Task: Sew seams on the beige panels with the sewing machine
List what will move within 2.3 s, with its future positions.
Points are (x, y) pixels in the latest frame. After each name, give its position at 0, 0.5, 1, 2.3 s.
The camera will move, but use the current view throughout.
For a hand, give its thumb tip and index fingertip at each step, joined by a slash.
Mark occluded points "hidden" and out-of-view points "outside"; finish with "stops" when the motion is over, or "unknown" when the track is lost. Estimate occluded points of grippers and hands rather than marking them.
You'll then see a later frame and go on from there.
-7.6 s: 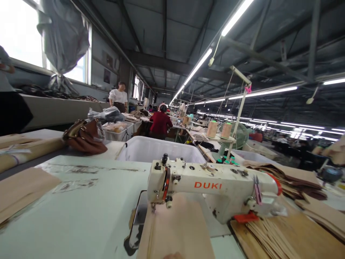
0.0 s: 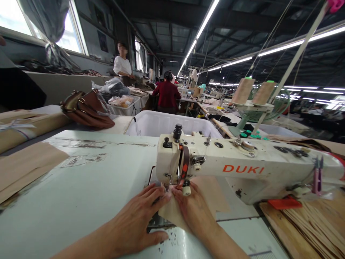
beige panel with zipper: (194, 198) (194, 197) (192, 213) (201, 224)
left hand: (163, 236)/(173, 197) (165, 230)/(173, 195) (162, 221)/(171, 197) (165, 224)/(172, 196)

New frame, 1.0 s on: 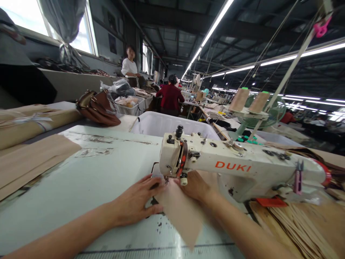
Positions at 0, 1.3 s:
beige panel with zipper: (188, 201) (195, 212)

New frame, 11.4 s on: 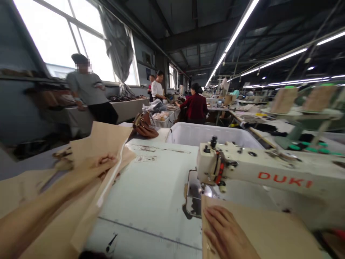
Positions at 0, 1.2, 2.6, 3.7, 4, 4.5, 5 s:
beige panel with zipper: (253, 232) outside outside (263, 234) (263, 233) (272, 254) outside
plain beige panel: hidden (181, 232) (172, 244) (175, 211) (175, 211) (175, 223) outside
right hand: (209, 230)/(205, 214) (216, 239)/(203, 220) (219, 230)/(207, 217) (215, 206)/(205, 195) (215, 206)/(205, 195) (217, 206)/(208, 195) outside

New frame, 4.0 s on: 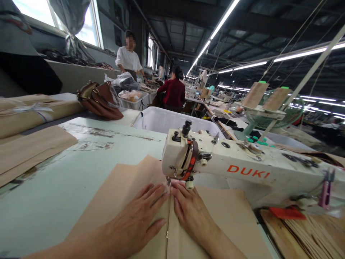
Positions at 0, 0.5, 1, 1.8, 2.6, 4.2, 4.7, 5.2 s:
beige panel with zipper: (220, 223) (226, 245) outside outside outside (221, 228) (220, 217) (217, 207)
plain beige panel: (124, 217) (121, 234) outside outside outside (123, 222) (125, 206) (126, 200)
left hand: (160, 220)/(173, 193) (161, 218)/(171, 195) outside outside outside unknown
right hand: (177, 200)/(168, 189) (179, 201)/(171, 190) outside outside outside (164, 244)/(163, 227) (171, 215)/(162, 205) (177, 197)/(168, 191)

